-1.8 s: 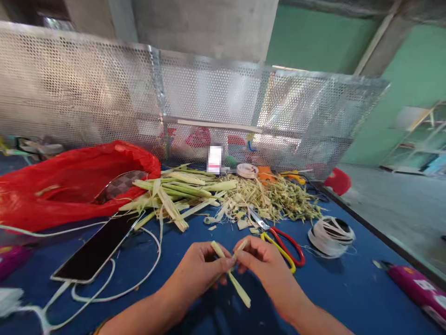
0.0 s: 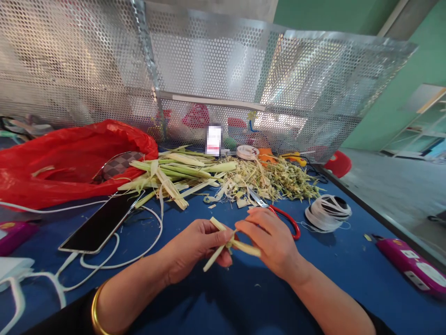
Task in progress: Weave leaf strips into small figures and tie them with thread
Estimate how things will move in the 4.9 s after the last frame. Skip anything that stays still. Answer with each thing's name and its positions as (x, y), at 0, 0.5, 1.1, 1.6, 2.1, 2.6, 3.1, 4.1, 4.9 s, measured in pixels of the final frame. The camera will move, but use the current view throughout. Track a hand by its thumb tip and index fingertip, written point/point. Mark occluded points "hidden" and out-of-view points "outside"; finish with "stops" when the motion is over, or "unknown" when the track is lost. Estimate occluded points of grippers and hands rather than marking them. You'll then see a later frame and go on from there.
cross-shaped woven leaf figure: (229, 242) (225, 222) (227, 223) (223, 218) (226, 225) (230, 231) (232, 233) (236, 225) (227, 224)
left hand: (235, 231)/(237, 247) (229, 219)/(230, 219) (231, 221)/(228, 222) (226, 217)/(227, 219) (228, 220)/(226, 222) (231, 225)/(227, 229) (228, 220)/(221, 233) (223, 210)/(226, 221) (228, 219)/(230, 224)
right hand: (246, 228)/(235, 229) (235, 242)/(222, 238) (238, 239)/(225, 232) (239, 234)/(231, 223) (236, 227)/(234, 230) (230, 228)/(234, 233) (229, 230)/(238, 235) (233, 225)/(237, 230) (234, 227)/(234, 230)

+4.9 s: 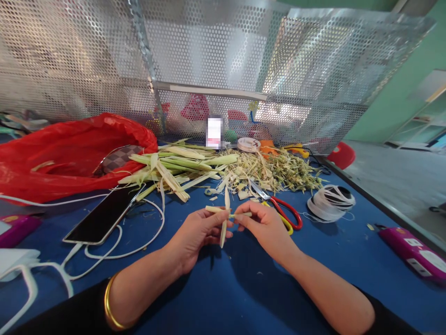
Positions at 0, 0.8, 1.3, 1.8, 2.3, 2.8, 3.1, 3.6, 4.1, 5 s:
cross-shaped woven leaf figure: (228, 215) (223, 211) (229, 233) stops
wide pale leaf strip: hidden hidden hidden hidden (154, 166) (181, 161) (246, 183) (273, 185) (289, 171) (253, 191)
left hand: (229, 210)/(231, 215) (228, 220)/(228, 205) (242, 255)/(232, 198) (226, 211)/(227, 218) (163, 167)/(160, 169) (185, 161)/(183, 154) (246, 193)/(239, 172) (255, 213)/(253, 214) (258, 213)/(256, 219) (245, 193)/(241, 199)
right hand: (235, 217)/(235, 220) (264, 192)/(260, 195) (251, 202)/(249, 206) (248, 207)/(248, 210) (248, 207)/(246, 211) (247, 201)/(245, 205) (256, 190)/(245, 193) (281, 178)/(277, 183) (287, 175)/(283, 180) (267, 183)/(268, 193)

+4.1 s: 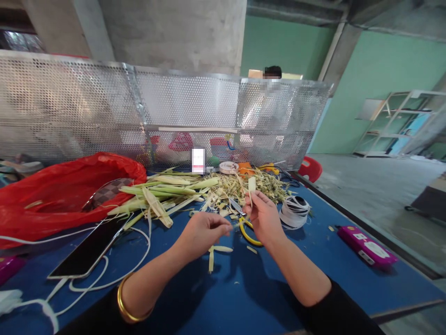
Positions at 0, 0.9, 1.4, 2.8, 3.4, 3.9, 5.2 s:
wide pale leaf strip: (251, 189) (229, 209) (206, 199) (202, 200) (220, 208) (224, 215) (225, 214)
red and yellow scissors: (245, 223) (245, 223) (245, 219) (244, 207) (240, 205) (239, 207) (238, 227)
left hand: (231, 226)/(232, 233) (221, 211)/(220, 217) (210, 199)/(208, 202) (206, 198)/(205, 202) (215, 201)/(210, 207) (222, 211)/(223, 213) (227, 210)/(225, 217)
right hand: (249, 192)/(249, 197) (239, 200)/(242, 209) (253, 229)/(248, 213) (236, 210)/(241, 204) (230, 208)/(236, 200) (228, 212)/(235, 201) (227, 212)/(233, 219)

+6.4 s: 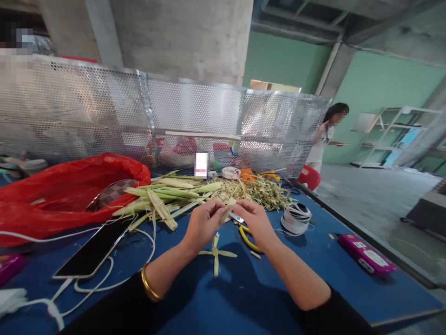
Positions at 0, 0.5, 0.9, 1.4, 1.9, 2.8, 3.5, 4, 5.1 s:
wide pale leaf strip: (228, 209) (230, 208) (218, 198) (213, 201) (217, 203) (222, 208) (218, 201) stops
left hand: (226, 208)/(225, 214) (223, 216)/(220, 223) (220, 204)/(224, 221) (222, 211)/(221, 218) (224, 216)/(224, 219) (231, 220)/(223, 222) (223, 215)/(220, 217) (223, 216)/(221, 220) (228, 217)/(228, 224)
right hand: (235, 204)/(233, 208) (240, 196)/(239, 199) (235, 214)/(224, 209) (227, 221)/(220, 222) (227, 216)/(227, 220) (226, 218)/(227, 221) (226, 218)/(224, 216) (227, 218)/(223, 220) (228, 213)/(229, 213)

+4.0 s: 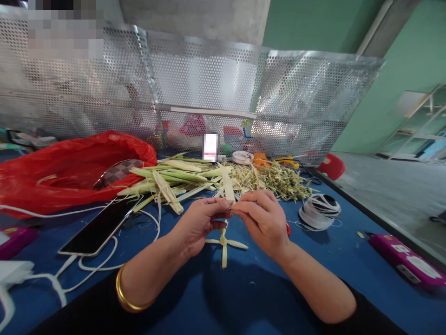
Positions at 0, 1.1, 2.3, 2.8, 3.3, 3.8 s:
left hand: (233, 204)/(231, 208) (239, 205)/(239, 213) (237, 205)/(235, 211) (232, 205)/(232, 208) (231, 205)/(232, 206) (233, 205)/(234, 209)
right hand: (238, 207)/(233, 209) (239, 201)/(240, 201) (240, 200)/(239, 203) (238, 205)/(234, 206) stops

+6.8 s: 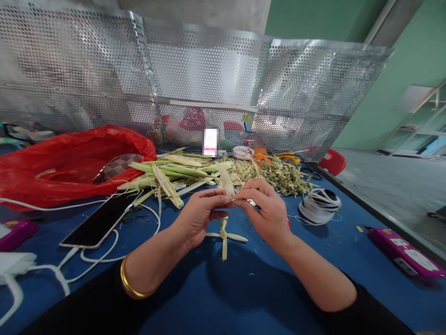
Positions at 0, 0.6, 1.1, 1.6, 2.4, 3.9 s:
wide pale leaf strip: (228, 184) (235, 183) (235, 188) (228, 184) (238, 186) (238, 187)
left hand: (236, 199)/(230, 198) (237, 197)/(234, 198) (241, 202)/(235, 203) (236, 198)/(232, 199) (240, 199)/(236, 197) (242, 199)/(239, 202)
right hand: (241, 198)/(236, 200) (239, 199)/(240, 205) (238, 202)/(243, 193) (241, 197)/(237, 199) (243, 197)/(243, 202) (240, 197)/(244, 196)

